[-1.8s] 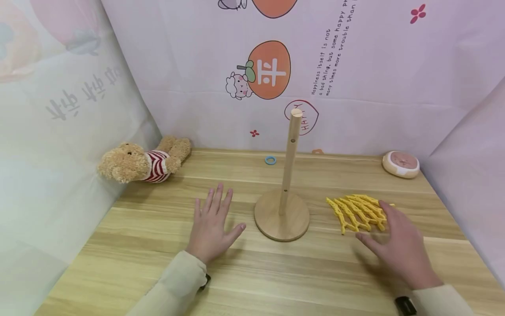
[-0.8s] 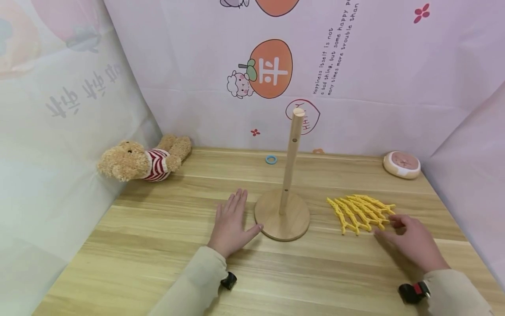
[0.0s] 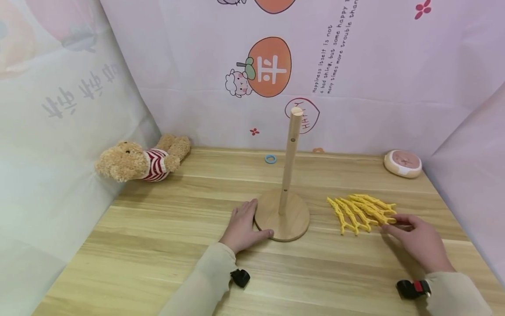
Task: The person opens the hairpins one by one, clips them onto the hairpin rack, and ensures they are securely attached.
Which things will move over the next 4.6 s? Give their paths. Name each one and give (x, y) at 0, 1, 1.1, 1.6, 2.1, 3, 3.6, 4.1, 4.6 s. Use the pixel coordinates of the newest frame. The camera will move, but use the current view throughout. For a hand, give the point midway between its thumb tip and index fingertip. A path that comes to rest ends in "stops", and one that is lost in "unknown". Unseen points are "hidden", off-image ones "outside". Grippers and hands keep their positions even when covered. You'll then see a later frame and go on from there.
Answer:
yellow hair clip: (370, 211) (345, 213) (339, 213) (319, 212) (307, 212) (296, 212) (295, 212) (293, 212) (290, 212)
right hand: (392, 221) (361, 221) (357, 221) (337, 222) (325, 221) (314, 221) (313, 220) (310, 220) (307, 219)

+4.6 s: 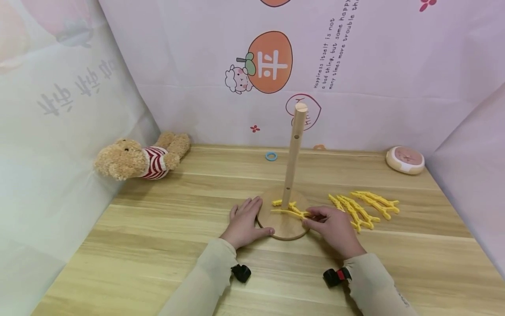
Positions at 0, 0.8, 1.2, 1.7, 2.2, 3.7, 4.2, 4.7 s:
right hand: (309, 217) (306, 214) (306, 213) (314, 209) (341, 200) (384, 204) (390, 212) (389, 211)

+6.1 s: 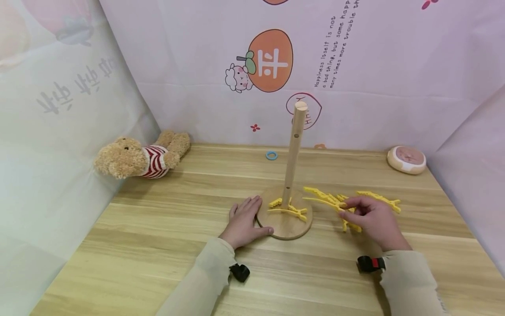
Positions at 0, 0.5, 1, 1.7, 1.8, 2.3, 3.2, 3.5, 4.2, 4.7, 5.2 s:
yellow hair clip: (325, 197) (314, 201) (307, 203) (297, 203) (297, 203) (295, 203) (292, 203) stops
right hand: (346, 210) (335, 213) (328, 215) (319, 215) (318, 215) (315, 213) (311, 212) (310, 212) (308, 210) (308, 209) (311, 209)

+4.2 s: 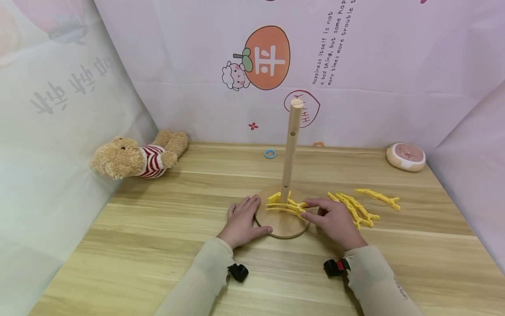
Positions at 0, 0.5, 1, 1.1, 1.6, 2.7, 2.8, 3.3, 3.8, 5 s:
yellow hair clip: (379, 196) (379, 196) (379, 196) (379, 196) (379, 196) (379, 196) (379, 196) (377, 198) (376, 191) (337, 192)
right hand: (306, 209) (306, 208) (310, 207) (313, 206) (334, 199) (391, 193) (391, 195) (396, 202) (391, 202) (356, 201)

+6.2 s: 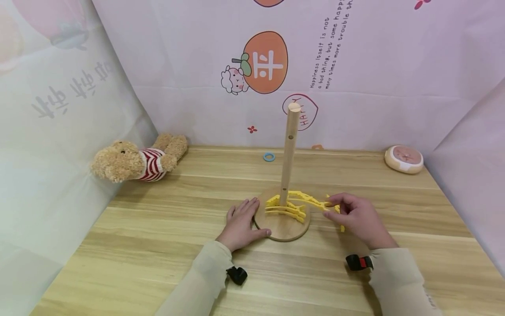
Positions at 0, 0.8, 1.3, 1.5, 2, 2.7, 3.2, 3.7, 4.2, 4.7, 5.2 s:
yellow hair clip: (309, 199) (297, 199) (293, 199) (292, 199) (289, 199) stops
right hand: (329, 209) (318, 211) (314, 209) (312, 209) (309, 208) (305, 207) (306, 206) (312, 205) (349, 204) (364, 204) (378, 206)

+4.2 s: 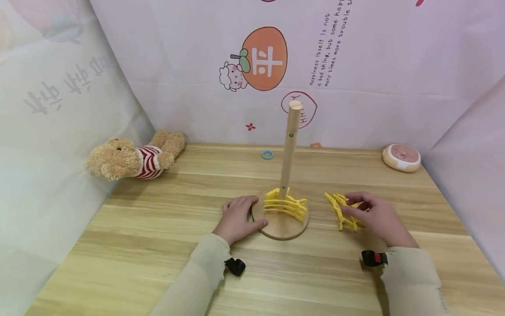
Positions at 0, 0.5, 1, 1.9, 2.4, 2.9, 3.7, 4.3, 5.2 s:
yellow hair clip: (357, 207) (357, 207) (359, 205) (356, 191) (340, 186) (322, 192) (310, 195) (302, 194) (292, 193)
right hand: (347, 203) (363, 203) (376, 205) (375, 200) (358, 198) (341, 203) (329, 205) (321, 205) (312, 203)

